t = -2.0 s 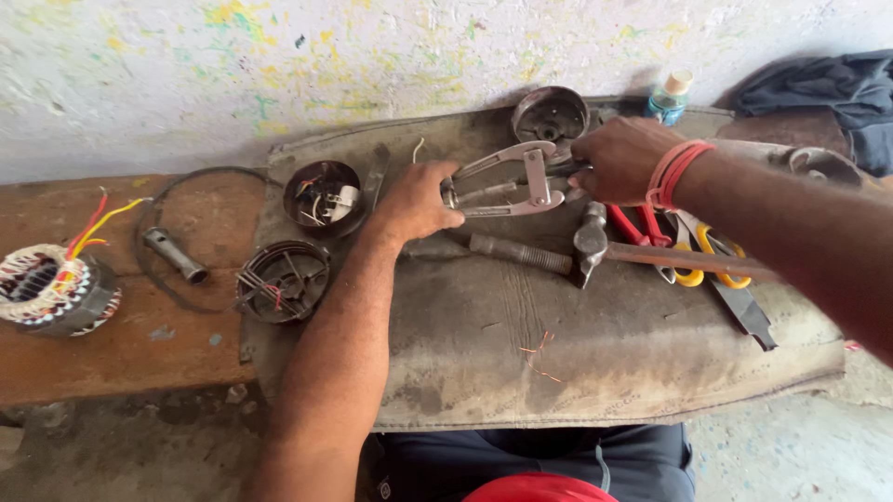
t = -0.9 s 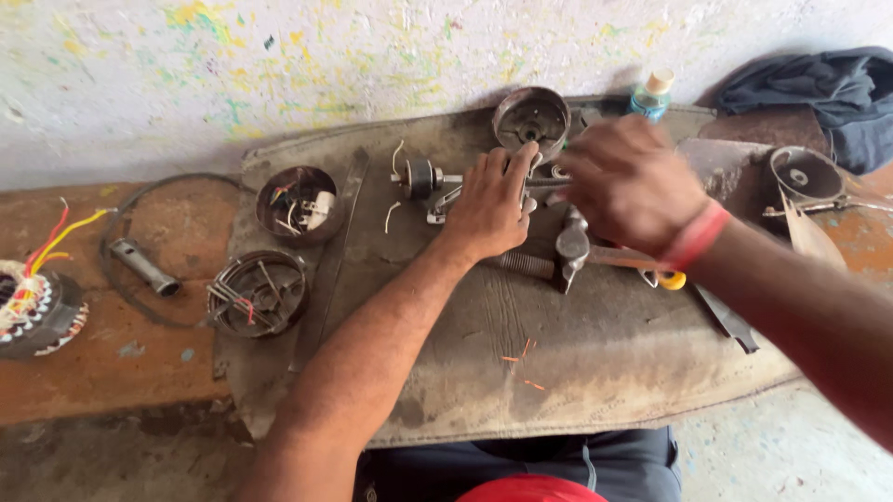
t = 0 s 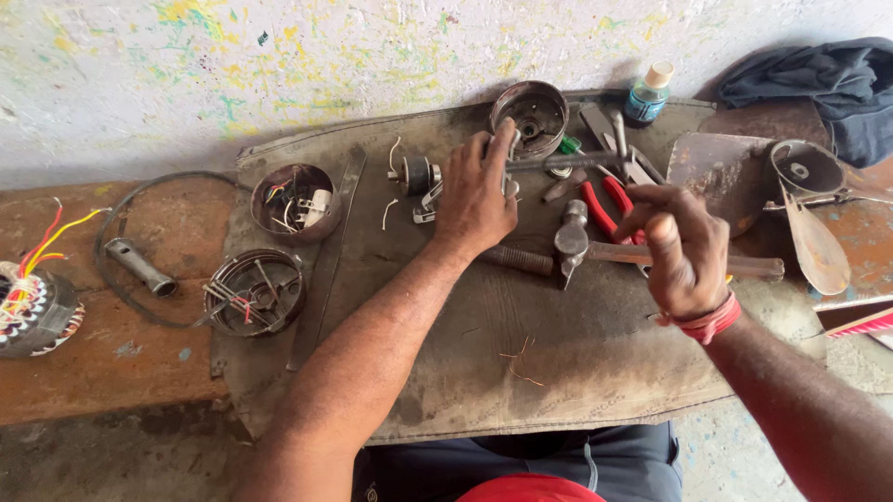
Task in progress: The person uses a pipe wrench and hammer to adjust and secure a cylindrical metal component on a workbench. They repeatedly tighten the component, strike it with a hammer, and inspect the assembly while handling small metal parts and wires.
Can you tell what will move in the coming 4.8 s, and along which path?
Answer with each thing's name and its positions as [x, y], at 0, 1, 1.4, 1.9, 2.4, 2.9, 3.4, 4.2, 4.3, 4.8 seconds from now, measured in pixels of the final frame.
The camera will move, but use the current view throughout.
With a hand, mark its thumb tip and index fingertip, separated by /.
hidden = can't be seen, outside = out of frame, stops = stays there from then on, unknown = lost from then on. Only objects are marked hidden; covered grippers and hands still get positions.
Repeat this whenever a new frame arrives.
metal two-jaw bearing puller with T-handle: [508, 166] [505, 164] [506, 171] [500, 165] [493, 159] [508, 169] [496, 173] [505, 184] [504, 188] [503, 210]
left hand: [513, 192]/[506, 121] [508, 190]/[500, 116] [504, 190]/[507, 118] [502, 190]/[498, 116] [496, 187]/[492, 112] [494, 198]/[499, 126] [496, 198]/[491, 125] [503, 205]/[498, 138] [504, 211]/[496, 139] [453, 167]/[441, 121]
right hand: [658, 211]/[632, 189] [685, 154]/[655, 116] [641, 230]/[601, 190] [679, 143]/[656, 90] [623, 227]/[599, 214] [612, 200]/[612, 157] [637, 198]/[629, 192] [618, 200]/[632, 149] [626, 209]/[630, 151] [491, 221]/[498, 193]

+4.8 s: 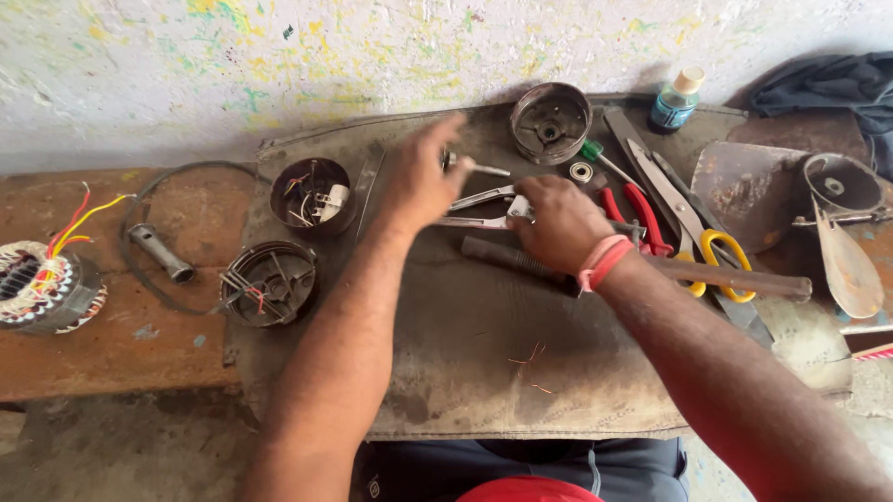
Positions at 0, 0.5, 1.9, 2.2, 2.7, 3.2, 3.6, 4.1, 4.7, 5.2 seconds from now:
metal two-jaw bearing puller with T-handle: [525, 211] [523, 210] [549, 199] [539, 203] [545, 211] stops
small motor rotor with shaft and bearing: [448, 162] [429, 146] [469, 181] [459, 186] [466, 186] [469, 183] [473, 182] [486, 180] [496, 181] [489, 181]
left hand: [476, 164]/[466, 118] [435, 161]/[421, 131] [459, 224]/[461, 158] [455, 232]/[454, 161] [460, 226]/[447, 154] [460, 224]/[445, 151] [464, 220]/[446, 143] [453, 224]/[470, 151] [463, 219]/[485, 160] [463, 222]/[490, 154]
right hand: [512, 221]/[520, 192] [491, 210]/[505, 185] [522, 150]/[529, 129] [510, 157]/[513, 138] [509, 180]/[503, 160] [492, 191]/[502, 163] [493, 233]/[499, 143] [500, 236]/[508, 144] stops

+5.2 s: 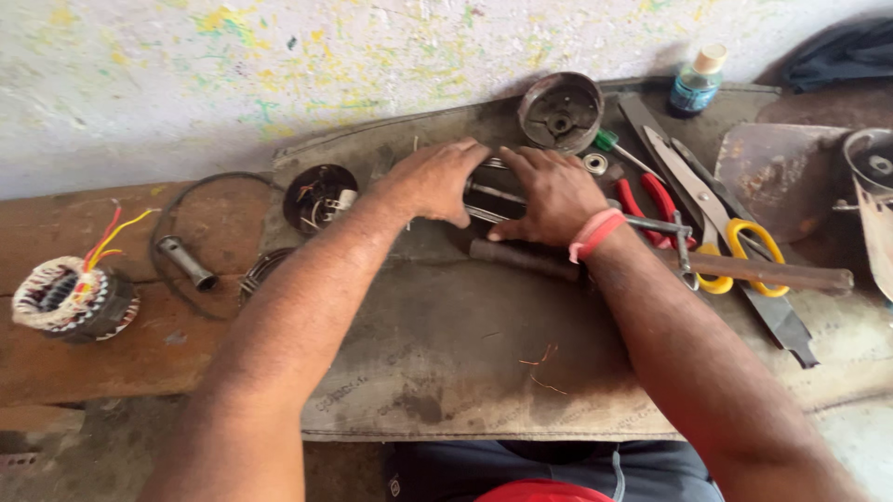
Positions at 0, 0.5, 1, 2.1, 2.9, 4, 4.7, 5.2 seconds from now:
metal two-jaw bearing puller with T-handle: [550, 205] [555, 200] [554, 185] [557, 148] [501, 111] [493, 113] [486, 114] [473, 122]
left hand: [463, 221]/[488, 151] [467, 225]/[486, 152] [467, 219]/[475, 150] [492, 214]/[481, 149] [504, 202]/[473, 154] [485, 208]/[484, 179] stops
right hand: [496, 237]/[507, 143] [530, 237]/[574, 160] [611, 197]/[604, 187] [626, 142]/[625, 132] [530, 63]/[535, 55] [524, 77]/[535, 65] [518, 140]/[520, 79] [467, 151]/[429, 80]

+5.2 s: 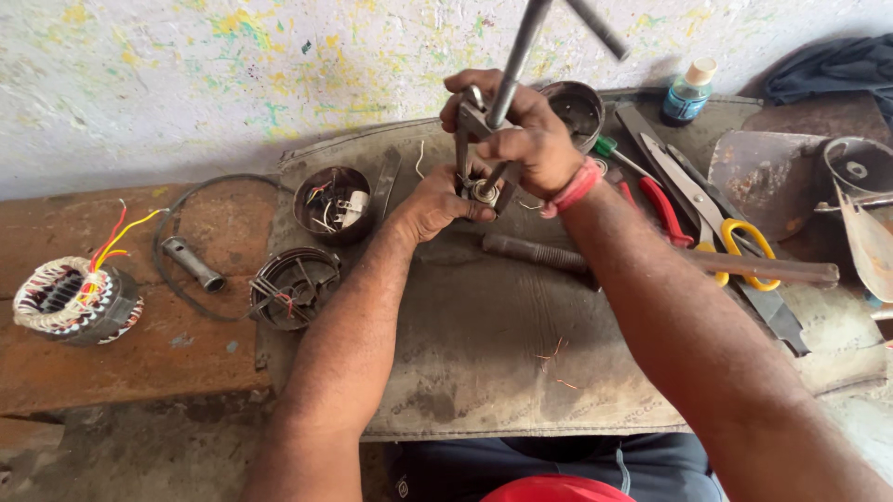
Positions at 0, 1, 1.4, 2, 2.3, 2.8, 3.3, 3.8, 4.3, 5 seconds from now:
metal two-jaw bearing puller with T-handle: [488, 128] [497, 104] [501, 101] [514, 109] [501, 110] [520, 112] [511, 111] [499, 108] [499, 106] [489, 113]
left hand: [494, 218]/[493, 188] [484, 205]/[487, 181] [483, 198]/[474, 149] [485, 200]/[480, 171] [489, 201]/[475, 175] [504, 203]/[469, 161] [505, 201]/[471, 164] [503, 207]/[472, 164] [503, 206]/[468, 168] [495, 203]/[450, 126]
right hand: [489, 154]/[452, 86] [499, 122]/[476, 67] [478, 112]/[479, 74] [484, 108]/[479, 84] [477, 110]/[472, 93] [485, 121]/[489, 95] [469, 91]/[479, 82] [492, 15]/[489, 69] [471, 16]/[485, 68] outside/[469, 41]

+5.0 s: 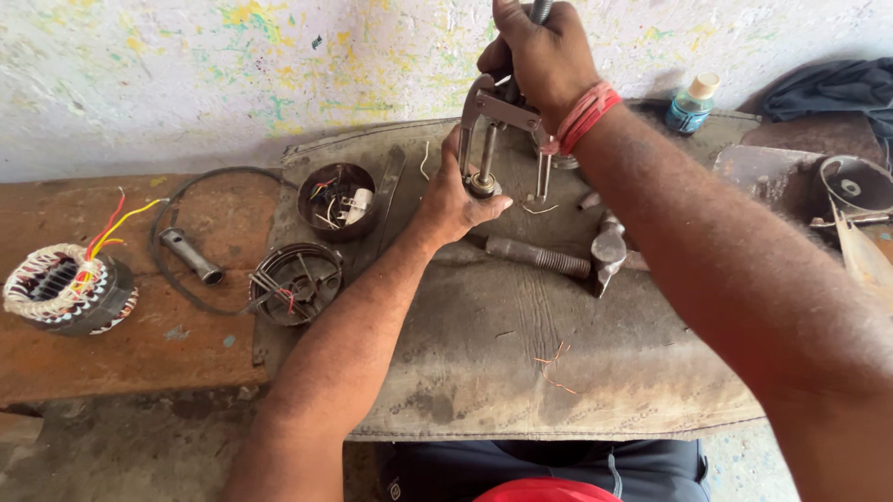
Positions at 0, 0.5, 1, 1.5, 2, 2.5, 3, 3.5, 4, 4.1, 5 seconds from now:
metal two-jaw bearing puller with T-handle: [509, 113] [519, 108] [528, 108] [531, 110] [537, 112] [518, 121] [530, 119] [539, 131] [543, 129] [544, 125] [588, 98]
small motor rotor with shaft and bearing: [481, 188] [483, 185] [494, 186] [497, 188] [495, 187] [486, 187] [490, 188] [495, 188] [497, 187] [498, 187] [487, 165]
left hand: [505, 203]/[465, 124] [516, 204]/[473, 116] [547, 226]/[477, 124] [530, 205]/[465, 121] [521, 198]/[470, 136] [517, 196]/[478, 162] [522, 205]/[492, 160] [529, 206]/[496, 172] [528, 207]/[500, 167] [530, 210]/[500, 167] [511, 190]/[478, 111]
right hand: outside/[495, 40] outside/[513, 45] outside/[533, 45] outside/[531, 51] outside/[534, 64] [507, 14]/[498, 61] outside/[540, 61] [575, 11]/[531, 82] [535, 144]/[543, 63] [538, 144]/[535, 65] [582, 115]/[583, 47]

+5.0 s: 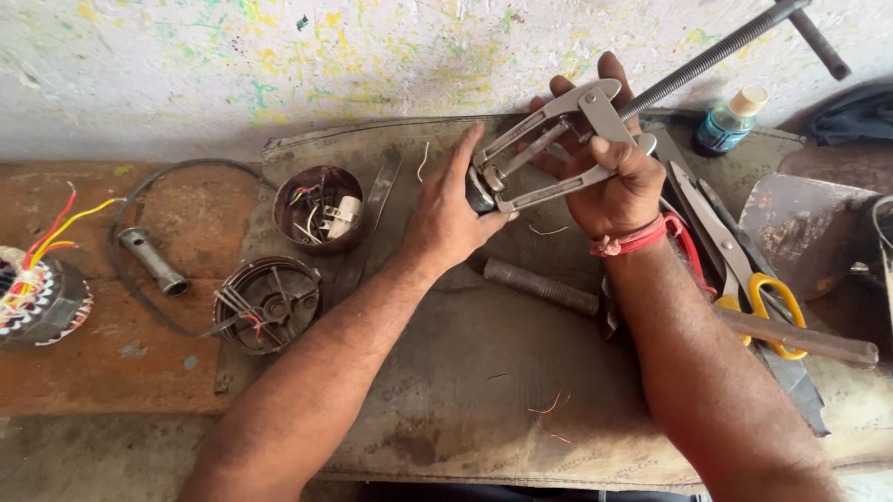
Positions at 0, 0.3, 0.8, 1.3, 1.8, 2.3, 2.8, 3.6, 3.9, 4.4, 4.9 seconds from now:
small motor rotor with shaft and bearing: [483, 187] [499, 211] [494, 207] [498, 215] [498, 209] [501, 210] [483, 204] [500, 215] [496, 210] [501, 215] [497, 207]
left hand: [510, 215]/[476, 125] [523, 234]/[504, 154] [519, 241]/[512, 159] [520, 241]/[507, 200] [527, 250]/[512, 195] [533, 259]/[515, 199] [518, 245]/[501, 191] [523, 244]/[512, 193] [526, 252]/[510, 191] [521, 254]/[509, 189] [524, 239]/[507, 191]
right hand: [598, 150]/[608, 57] [578, 148]/[598, 69] [579, 136]/[599, 80] [587, 123]/[599, 91] [591, 123]/[590, 109] [607, 113]/[601, 119] [608, 111]/[609, 104] [612, 111]/[609, 106] [608, 111]/[610, 101] [614, 112]/[613, 102] [595, 134]/[592, 100]

